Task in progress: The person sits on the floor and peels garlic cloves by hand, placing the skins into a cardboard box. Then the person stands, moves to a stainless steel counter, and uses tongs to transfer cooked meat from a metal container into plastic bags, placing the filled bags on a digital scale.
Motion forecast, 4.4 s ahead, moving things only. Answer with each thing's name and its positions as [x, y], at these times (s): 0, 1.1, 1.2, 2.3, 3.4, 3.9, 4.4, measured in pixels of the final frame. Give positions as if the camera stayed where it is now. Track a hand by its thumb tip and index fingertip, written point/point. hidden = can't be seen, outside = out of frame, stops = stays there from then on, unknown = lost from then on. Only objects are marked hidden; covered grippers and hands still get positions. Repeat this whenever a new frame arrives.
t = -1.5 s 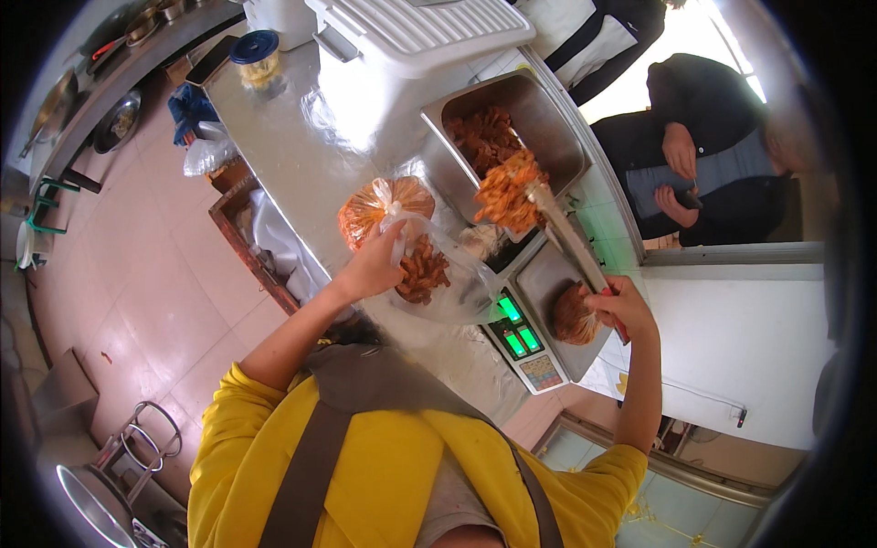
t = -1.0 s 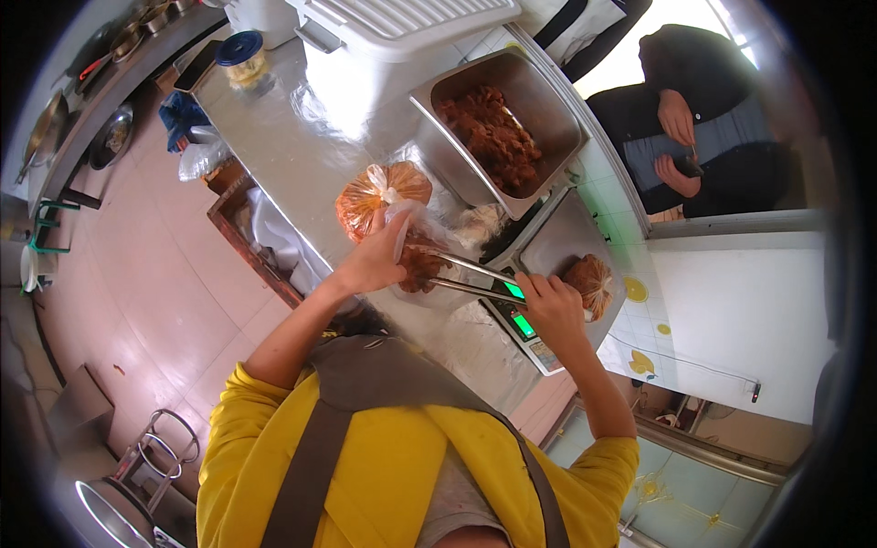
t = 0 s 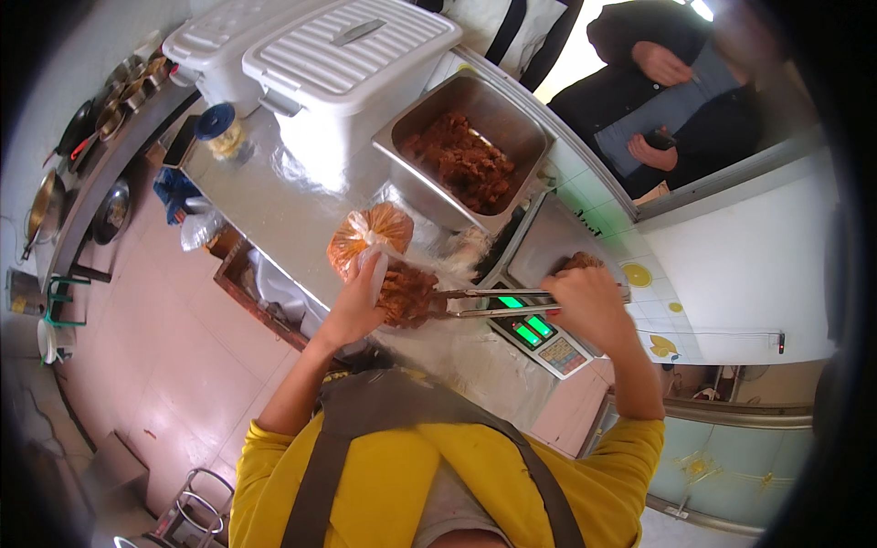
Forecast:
metal tongs with red grip: [502, 303] [518, 160] [517, 159] [536, 177] [479, 293] [533, 286] [489, 178]
right hand: [559, 312]/[556, 295] [553, 185]/[554, 160] [554, 183]/[554, 159] [572, 215]/[580, 202] [532, 326]/[532, 293] [593, 302]/[593, 280] [521, 208]/[525, 185]

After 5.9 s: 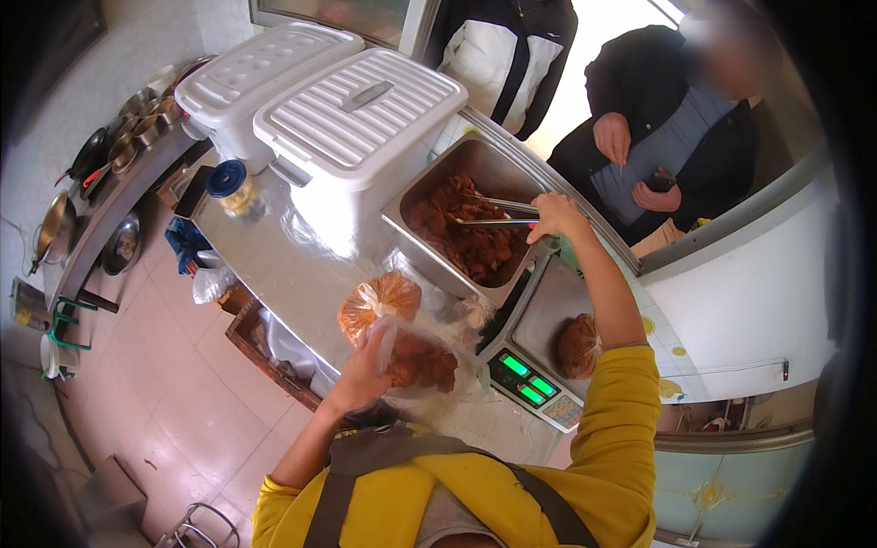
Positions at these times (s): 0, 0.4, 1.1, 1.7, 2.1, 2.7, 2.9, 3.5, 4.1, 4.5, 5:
metal tongs with red grip: [504, 214] [519, 215] [530, 251] [522, 227] [521, 222] [536, 239] [544, 245] [503, 371] [525, 238] [494, 246] [539, 257]
right hand: [533, 246]/[538, 206] [551, 249]/[559, 208] [564, 284]/[573, 252] [552, 261]/[561, 231] [553, 245]/[551, 224] [568, 269]/[573, 251] [584, 280]/[588, 258] [551, 380]/[546, 359] [572, 275]/[579, 246] [532, 266]/[530, 243] [578, 290]/[581, 266]

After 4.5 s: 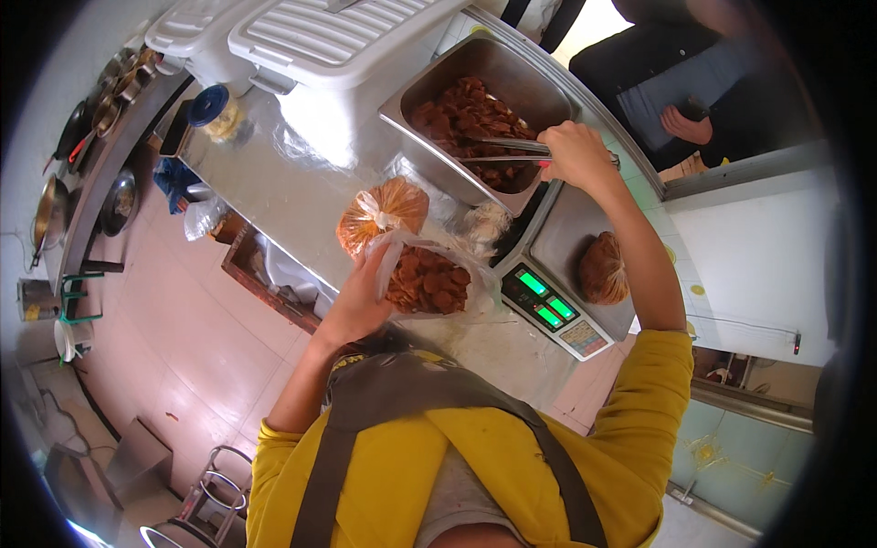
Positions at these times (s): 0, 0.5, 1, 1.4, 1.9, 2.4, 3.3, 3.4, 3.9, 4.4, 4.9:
metal tongs with red grip: [510, 149] [563, 163] [552, 282] [504, 328] [502, 333] [541, 306] [527, 151] stops
open clear plastic bag of meat: [430, 279] [431, 279] [433, 279] [431, 282] [424, 289] [410, 287] [400, 276] [399, 274] [518, 296] [601, 240] [586, 243]
knotted bag of brown meat: [603, 269] [603, 269] [603, 269] [603, 269] [603, 269] [603, 269] [603, 269] [603, 269] [594, 262] [640, 292] [611, 276]
left hand: [385, 301]/[390, 240] [385, 292]/[390, 232] [389, 290]/[396, 231] [378, 296]/[393, 237] [370, 309]/[381, 255] [369, 315]/[365, 264] [464, 329]/[455, 284] [456, 324]/[448, 283] [579, 297]/[605, 260] [657, 238]/[672, 237] [646, 235]/[659, 231]
right hand: [553, 175]/[551, 150] [606, 205]/[609, 179] [596, 314]/[602, 283] [547, 361]/[552, 334] [548, 343]/[547, 336] [594, 296]/[590, 287] [561, 208]/[574, 184] [565, 259]/[568, 245] [614, 258]/[620, 257] [678, 283]/[662, 297] [635, 266]/[631, 271]

